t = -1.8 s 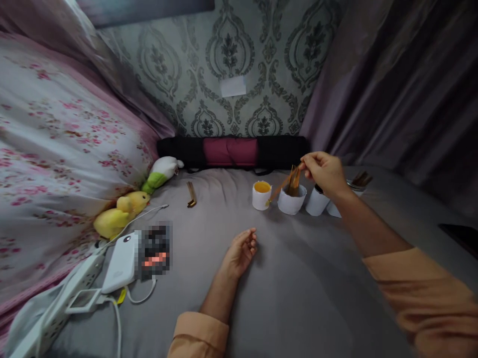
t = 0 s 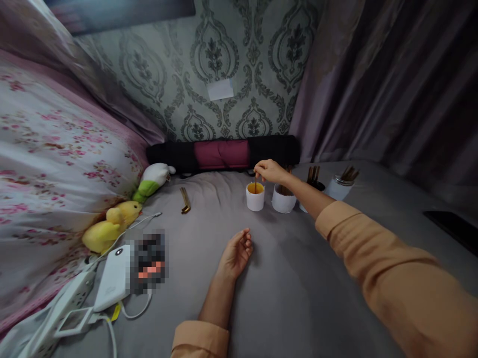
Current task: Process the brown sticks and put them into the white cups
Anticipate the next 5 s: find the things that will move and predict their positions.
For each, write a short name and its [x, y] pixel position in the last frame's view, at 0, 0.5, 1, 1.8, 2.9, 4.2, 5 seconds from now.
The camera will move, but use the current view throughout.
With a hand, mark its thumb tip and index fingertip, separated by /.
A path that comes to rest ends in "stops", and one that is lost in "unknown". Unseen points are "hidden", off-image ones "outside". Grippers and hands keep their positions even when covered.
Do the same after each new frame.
left hand: [246, 232]/[249, 230] [246, 232]/[249, 230] [245, 232]/[248, 230] [245, 232]/[248, 230] [239, 227]/[239, 226] [181, 207]/[182, 206] [189, 207]/[186, 207]
right hand: [256, 169]/[253, 174] [256, 168]/[253, 173] [259, 169]/[253, 169] [259, 177]/[256, 181] [253, 221]/[251, 227] stops

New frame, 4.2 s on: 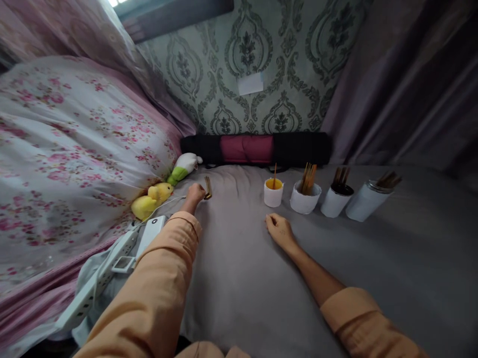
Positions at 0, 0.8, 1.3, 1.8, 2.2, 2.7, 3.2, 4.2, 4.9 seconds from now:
long golden-brown stick spoon: hidden hidden hidden hidden hidden hidden [209, 187] hidden [234, 195]
left hand: [204, 194]/[205, 192] [210, 194]/[208, 194] [209, 196]/[208, 196] [209, 196]/[208, 195] [209, 195]/[208, 193] [208, 193]/[208, 192] [212, 188]/[212, 190] unknown

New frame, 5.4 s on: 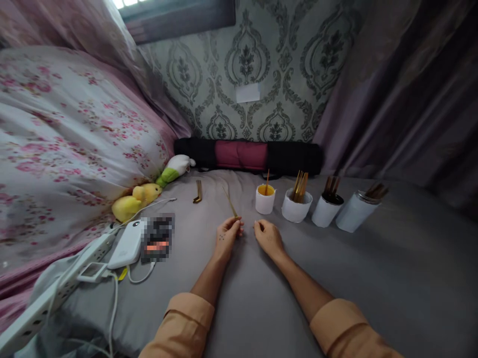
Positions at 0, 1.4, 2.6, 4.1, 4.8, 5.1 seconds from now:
long golden-brown stick spoon: [232, 206] [250, 198] [258, 209] [265, 207] stops
left hand: [241, 220]/[241, 217] [250, 228]/[254, 221] [250, 233]/[256, 226] [259, 236]/[258, 233] stops
right hand: [256, 222]/[254, 229] [259, 212]/[255, 216] [264, 212]/[256, 208] [262, 209]/[259, 213] [265, 210]/[260, 213] [266, 210]/[262, 212]

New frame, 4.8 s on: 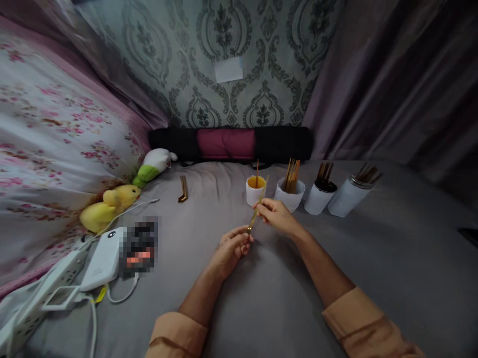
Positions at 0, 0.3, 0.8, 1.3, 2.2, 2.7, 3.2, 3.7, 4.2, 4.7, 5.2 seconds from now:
long golden-brown stick spoon: [258, 204] [260, 204] [264, 209] [266, 210] [261, 208] [276, 171] [268, 162] [263, 170] [259, 176] stops
left hand: [250, 234]/[252, 228] [250, 236]/[253, 229] [254, 238]/[257, 232] [254, 238]/[257, 232] [242, 229]/[246, 229] [234, 224]/[237, 224] stops
right hand: [257, 206]/[252, 209] [258, 206]/[253, 208] [266, 198]/[263, 198] [280, 187]/[275, 187] [286, 181]/[284, 185] [302, 137]/[299, 145] [283, 133]/[281, 139] [269, 148]/[267, 152] [262, 158]/[261, 163] stops

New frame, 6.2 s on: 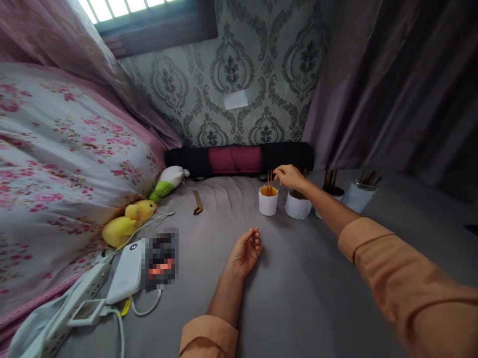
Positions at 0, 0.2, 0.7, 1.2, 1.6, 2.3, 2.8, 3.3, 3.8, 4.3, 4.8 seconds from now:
left hand: [254, 229]/[257, 230] [254, 229]/[256, 230] [253, 230]/[256, 230] [253, 231]/[256, 230] [253, 231]/[256, 231] [254, 231]/[256, 230] [237, 218]/[239, 218] [203, 206]/[204, 209] [193, 204]/[193, 205] [200, 207]/[197, 210] [201, 209]/[199, 211]
right hand: [276, 173]/[272, 175] [278, 172]/[274, 174] [283, 172]/[278, 174] [269, 194]/[266, 199] [265, 216]/[263, 227] [264, 224]/[262, 232] [264, 225]/[264, 234] stops

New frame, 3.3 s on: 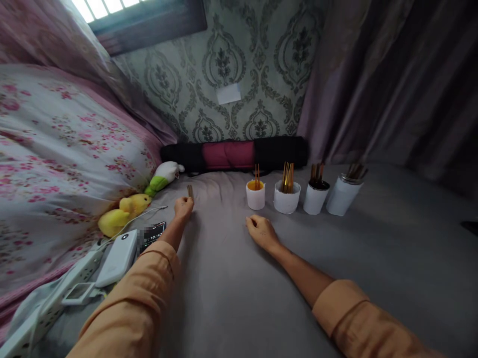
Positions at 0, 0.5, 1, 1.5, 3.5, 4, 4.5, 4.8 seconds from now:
long golden-brown stick spoon: hidden hidden hidden hidden [193, 195] [194, 194] [202, 198] [213, 202]
left hand: [192, 199]/[193, 202] [183, 197]/[183, 199] [190, 201]/[188, 203] [192, 203]/[190, 205] [196, 196]/[195, 195] [198, 199]/[199, 196] [207, 203]/[208, 200] [220, 210]/[219, 206]

